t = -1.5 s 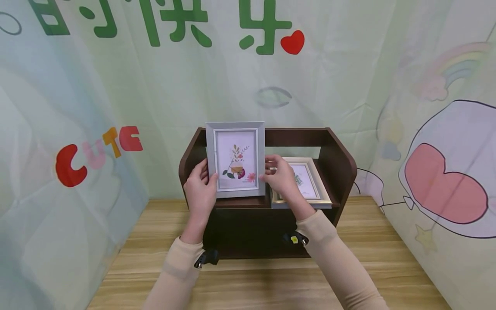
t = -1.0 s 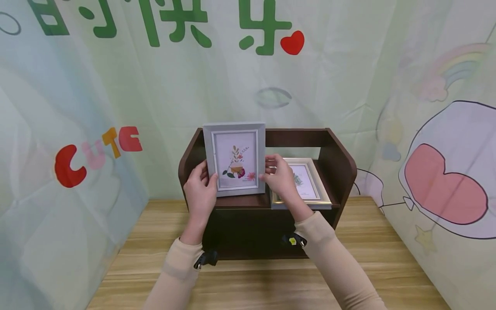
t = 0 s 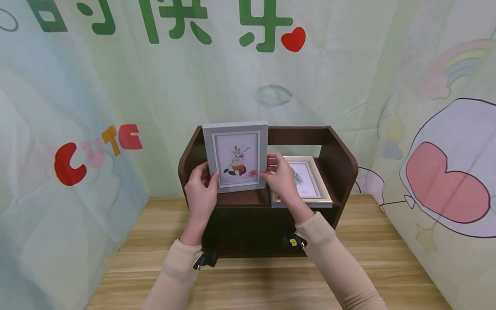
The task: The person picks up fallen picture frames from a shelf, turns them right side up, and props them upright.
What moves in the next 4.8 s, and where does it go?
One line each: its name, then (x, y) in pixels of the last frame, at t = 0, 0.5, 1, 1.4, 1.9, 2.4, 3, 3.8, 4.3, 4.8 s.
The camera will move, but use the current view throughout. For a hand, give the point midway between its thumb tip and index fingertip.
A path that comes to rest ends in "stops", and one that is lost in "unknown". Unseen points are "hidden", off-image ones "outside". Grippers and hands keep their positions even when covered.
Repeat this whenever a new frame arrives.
left hand: (206, 168) (208, 170) (212, 173) (216, 174) (221, 176) (224, 176) (226, 176) (231, 181) (233, 183) (235, 183)
right hand: (253, 165) (255, 164) (256, 154) (256, 146) (255, 137) (250, 131) (231, 129) (229, 135) (232, 134) (234, 134)

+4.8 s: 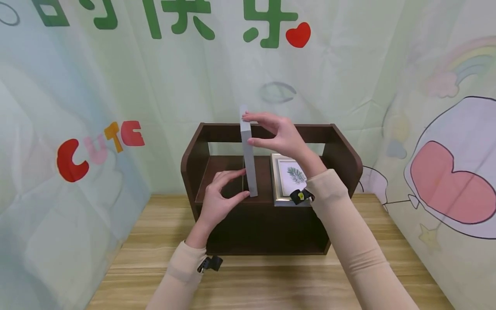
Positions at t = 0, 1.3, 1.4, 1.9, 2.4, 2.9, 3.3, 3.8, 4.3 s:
gray picture frame with floral print: (249, 152) (249, 152) (249, 152) (247, 152) (243, 152) (239, 153) stops
left hand: (238, 181) (236, 180) (235, 180) (226, 179) (216, 178) (210, 179) (209, 179) (210, 177) (220, 167)

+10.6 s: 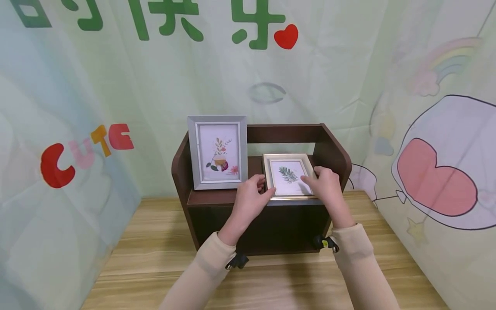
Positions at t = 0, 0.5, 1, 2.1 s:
gold picture frame with leaf print: (291, 177) (290, 176) (289, 171) (287, 160)
left hand: (261, 182) (261, 181) (257, 176) (253, 167)
right hand: (298, 172) (297, 173) (301, 167) (302, 159)

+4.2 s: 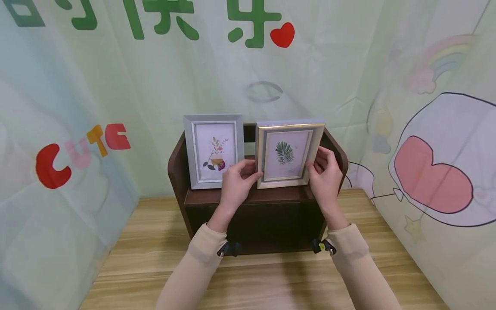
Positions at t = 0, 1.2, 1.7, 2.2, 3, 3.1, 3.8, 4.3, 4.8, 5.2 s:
gold picture frame with leaf print: (287, 154) (283, 149) (281, 148) (280, 146) (278, 146) (279, 145) (282, 146) stops
left hand: (252, 168) (256, 172) (259, 173) (261, 174) (266, 173) (267, 173) (275, 175) (279, 176) (268, 175) (270, 178)
right hand: (301, 154) (306, 135) (303, 127) (297, 124) (278, 128) stops

